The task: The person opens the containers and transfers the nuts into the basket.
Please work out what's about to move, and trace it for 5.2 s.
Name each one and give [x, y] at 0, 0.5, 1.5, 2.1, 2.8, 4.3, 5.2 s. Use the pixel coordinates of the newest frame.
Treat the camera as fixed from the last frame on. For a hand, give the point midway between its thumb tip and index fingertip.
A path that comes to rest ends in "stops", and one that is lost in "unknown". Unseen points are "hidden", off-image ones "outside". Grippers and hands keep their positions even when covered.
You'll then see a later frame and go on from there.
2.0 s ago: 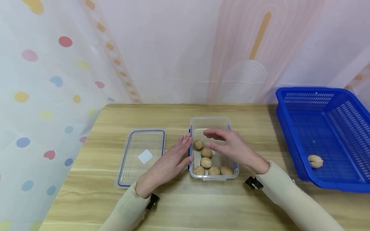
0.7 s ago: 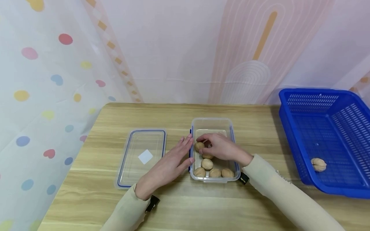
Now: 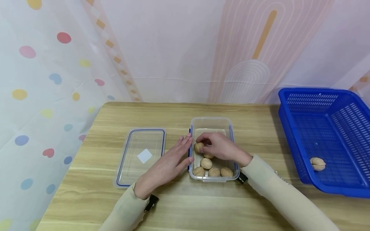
brown walnut: [198, 147] [200, 144] [211, 144] [224, 143] [249, 142] [323, 124] [314, 115]
right hand: [189, 145] [191, 142] [202, 143] [216, 141] [241, 141] [315, 120] [305, 111]

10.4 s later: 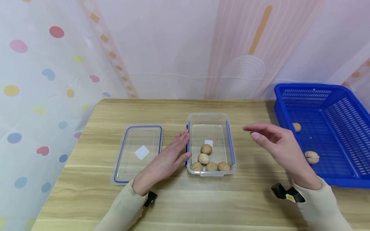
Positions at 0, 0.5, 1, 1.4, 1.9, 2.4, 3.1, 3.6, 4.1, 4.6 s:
right hand: [240, 130] [217, 137] [204, 140] [201, 142] [197, 145] [197, 147] [197, 149] [197, 148] [196, 146] [195, 144]

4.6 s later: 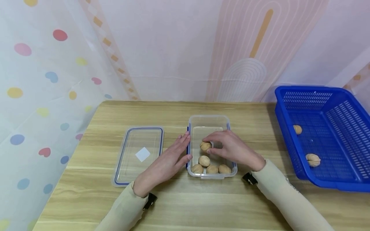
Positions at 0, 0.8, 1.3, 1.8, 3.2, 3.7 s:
brown walnut: [205, 146] [208, 149] [215, 152] [227, 154] [314, 140] [330, 123]
right hand: [196, 146] [199, 149] [206, 152] [218, 154] [301, 140] [318, 123]

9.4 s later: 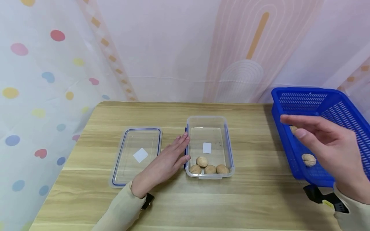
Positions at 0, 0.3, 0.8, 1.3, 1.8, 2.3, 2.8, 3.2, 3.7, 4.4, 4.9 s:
right hand: [280, 123] [266, 133] [243, 137] [223, 143] [204, 149] [196, 153] [193, 159] [193, 161] [192, 160] [193, 154] [195, 154]

